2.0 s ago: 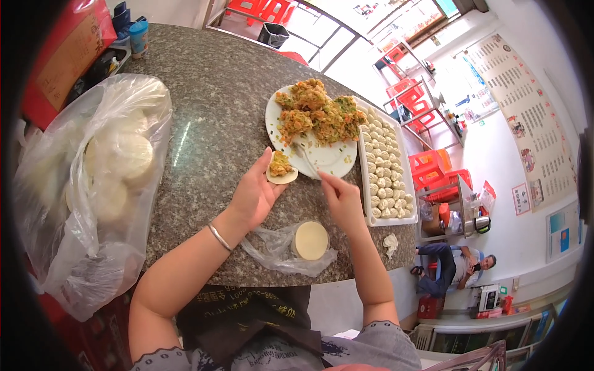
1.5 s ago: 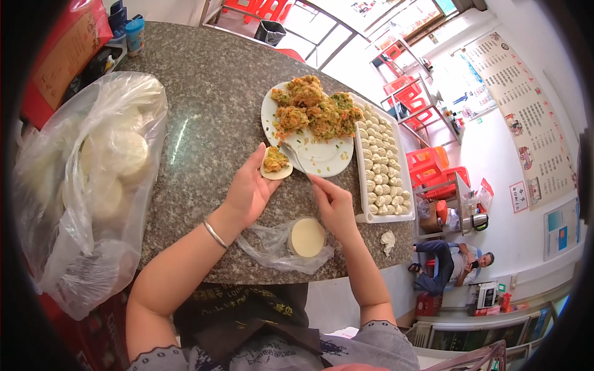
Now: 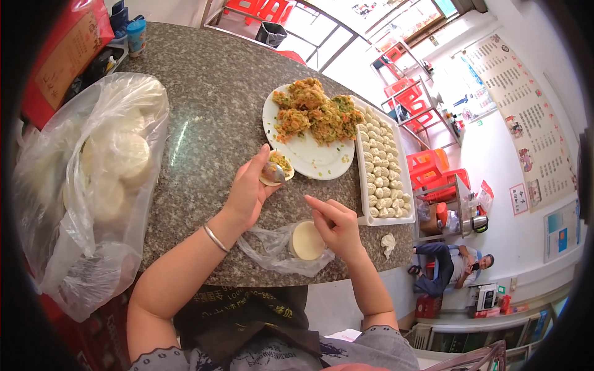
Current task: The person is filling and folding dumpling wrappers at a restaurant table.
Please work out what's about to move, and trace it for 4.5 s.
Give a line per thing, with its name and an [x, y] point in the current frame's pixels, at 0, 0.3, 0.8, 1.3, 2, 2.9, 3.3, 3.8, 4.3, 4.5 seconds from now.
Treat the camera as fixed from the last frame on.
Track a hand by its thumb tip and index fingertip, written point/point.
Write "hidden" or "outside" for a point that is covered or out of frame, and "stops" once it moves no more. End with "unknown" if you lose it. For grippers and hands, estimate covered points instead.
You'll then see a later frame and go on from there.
metal spoon: [296, 188] [302, 185] [322, 159] stops
round dumpling wrapper: [277, 170] [272, 168] [299, 176] [301, 183] [308, 188] [303, 188] [303, 192] stops
left hand: [264, 146]/[280, 150] [266, 149]/[280, 151] [299, 183]/[301, 158] [305, 191]/[303, 169] [307, 196]/[307, 189] [302, 196]/[303, 186] [302, 198]/[304, 188] [303, 197]/[306, 192] [302, 194]/[305, 189] [301, 194]/[302, 188]
right hand: [317, 213]/[310, 196] [318, 212]/[311, 195] [319, 188]/[321, 178] [318, 179]/[315, 172] [316, 188]/[314, 186] [314, 189]/[314, 189] stops

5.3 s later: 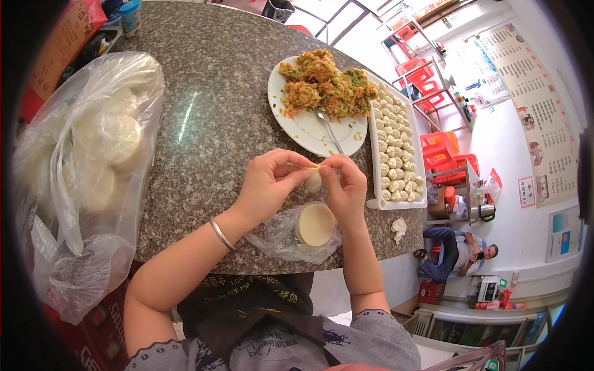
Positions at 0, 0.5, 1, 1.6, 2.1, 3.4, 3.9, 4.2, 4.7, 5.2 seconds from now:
metal spoon: [332, 135] [332, 135] [332, 135] [332, 135] [332, 135] [363, 124] [381, 112] [357, 129] [344, 130] [335, 125]
round dumpling wrapper: [313, 178] [309, 179] [306, 176] [314, 179] [326, 168] hidden hidden hidden hidden hidden
round dumpling wrapper: [316, 224] [316, 224] [316, 224] [316, 224] [316, 224] [298, 169] [294, 167] [294, 168] [290, 166] [291, 161]
left hand: [308, 173]/[309, 168] [307, 172]/[309, 167] [307, 172]/[307, 168] [304, 167]/[316, 171] [313, 173]/[321, 162] [296, 158]/[302, 156] [284, 153]/[296, 155] [282, 155]/[295, 156] [283, 154]/[294, 154] [284, 144]/[297, 146]
right hand: [321, 169]/[323, 169] [316, 172]/[317, 169] [315, 171]/[318, 168] [331, 163]/[328, 160] [320, 184]/[325, 165] [372, 149]/[372, 137] [389, 135]/[387, 125] [368, 151]/[365, 143] [352, 146]/[348, 136] [345, 149]/[342, 140]

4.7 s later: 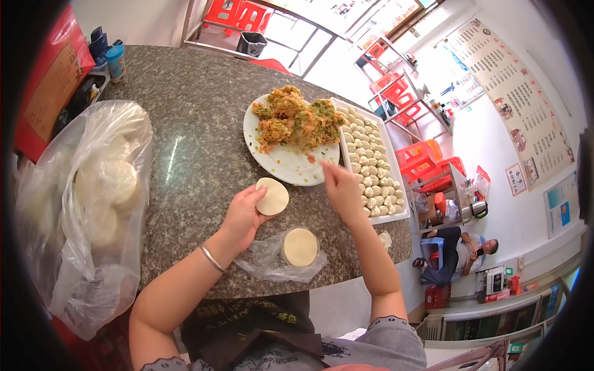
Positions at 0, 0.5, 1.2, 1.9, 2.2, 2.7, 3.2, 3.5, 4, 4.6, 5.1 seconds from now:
metal spoon: [317, 158] [309, 154] [290, 192] [287, 192] [288, 194] [283, 182] [299, 195] [294, 185] [312, 170] [308, 165] [308, 165]
round dumpling wrapper: [271, 197] [271, 192] [264, 178] [262, 178] [264, 181] [256, 173] [251, 173] [257, 172] [264, 171] [278, 177] [289, 183]
left hand: [263, 186]/[274, 185] [262, 177]/[275, 178] [248, 162]/[266, 162] [248, 162]/[264, 159] [252, 164]/[266, 163] [241, 156]/[256, 157] [237, 158]/[252, 157] [237, 155]/[258, 158] [258, 166]/[266, 160] [272, 180]/[274, 166] [284, 195]/[286, 185]
right hand: [326, 171]/[322, 163] [320, 175]/[317, 167] [312, 214]/[306, 202] [308, 214]/[302, 201] [308, 217]/[304, 205] [303, 202]/[298, 190] [324, 208]/[312, 201] [316, 211]/[310, 195] [328, 197]/[325, 184] [294, 187]/[291, 179] [304, 182]/[299, 177]

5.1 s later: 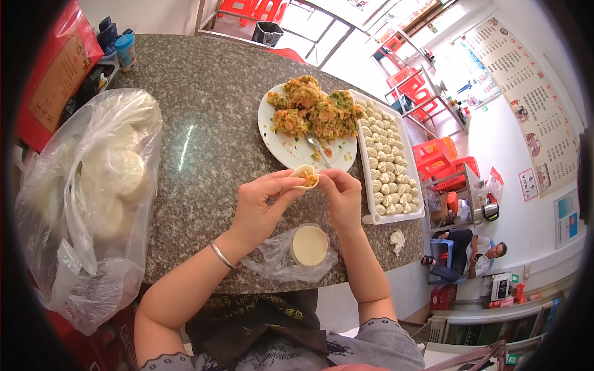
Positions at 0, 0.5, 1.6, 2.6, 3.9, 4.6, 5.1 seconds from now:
round dumpling wrapper: [304, 177] [301, 181] [297, 192] [305, 197] [302, 199] [301, 199] [297, 202]
left hand: [299, 191]/[301, 179] [298, 191]/[299, 181] [299, 197]/[296, 192] [300, 199]/[301, 192] [298, 197]/[300, 191] stops
right hand: [319, 177]/[315, 172] [316, 185]/[315, 182] [310, 192]/[313, 191] [312, 192]/[314, 191] [308, 194]/[310, 193] [308, 193]/[309, 192] [302, 194]/[306, 193]

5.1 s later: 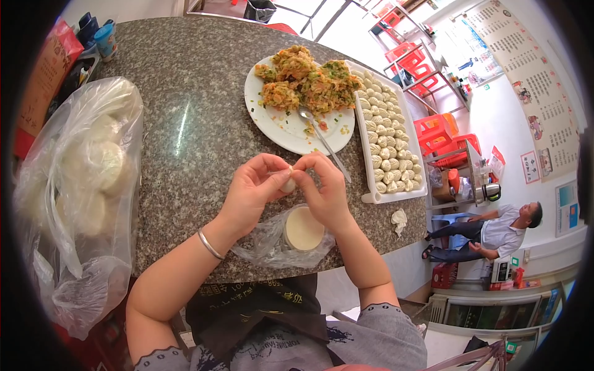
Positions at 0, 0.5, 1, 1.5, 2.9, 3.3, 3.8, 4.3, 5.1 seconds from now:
metal spoon: [323, 140] [323, 140] [323, 140] [323, 140] [323, 140] [365, 96] [356, 94] [359, 117] [337, 153]
round dumpling wrapper: [289, 182] [297, 178] [312, 165] [410, 158] hidden hidden hidden hidden hidden
round dumpling wrapper: [303, 228] [303, 228] [303, 228] [303, 228] [288, 176] [292, 179] [285, 178] [280, 178] [283, 168]
left hand: [285, 170]/[288, 165] [284, 166]/[298, 169] [292, 175]/[300, 165] [295, 219]/[300, 208] [284, 167]/[278, 159] [283, 167]/[285, 161] [276, 164]/[280, 160] [275, 165]/[280, 160] [271, 152]/[287, 154]
right hand: [294, 173]/[299, 171] [314, 163]/[310, 158] [308, 178]/[310, 163] [413, 156]/[409, 146] [332, 159]/[343, 133] [373, 119]/[370, 105] [369, 108]/[363, 103] [371, 137]/[365, 128] [349, 184]/[346, 166]

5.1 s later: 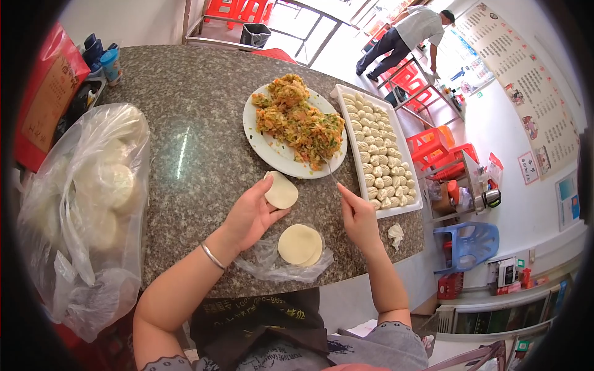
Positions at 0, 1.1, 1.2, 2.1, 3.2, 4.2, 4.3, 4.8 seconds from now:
metal spoon: [331, 173] [309, 178] [310, 173] [306, 186] [325, 194] [313, 207] stops
round dumpling wrapper: [280, 190] [275, 180] [276, 179] [273, 182] [287, 197] [289, 183] [289, 184] [294, 191]
left hand: [269, 175]/[284, 177] [256, 164]/[276, 164] [258, 164]/[277, 164] [258, 164]/[275, 164] [280, 182]/[291, 179] [288, 194]/[286, 181] [287, 195]/[287, 184] [291, 199]/[293, 190]
right hand: [343, 202]/[340, 186] [325, 203]/[319, 187] [327, 198]/[322, 182] [326, 217]/[319, 199] [336, 226]/[334, 210] [303, 186]/[302, 180] [300, 183]/[300, 180] [305, 189]/[305, 188]

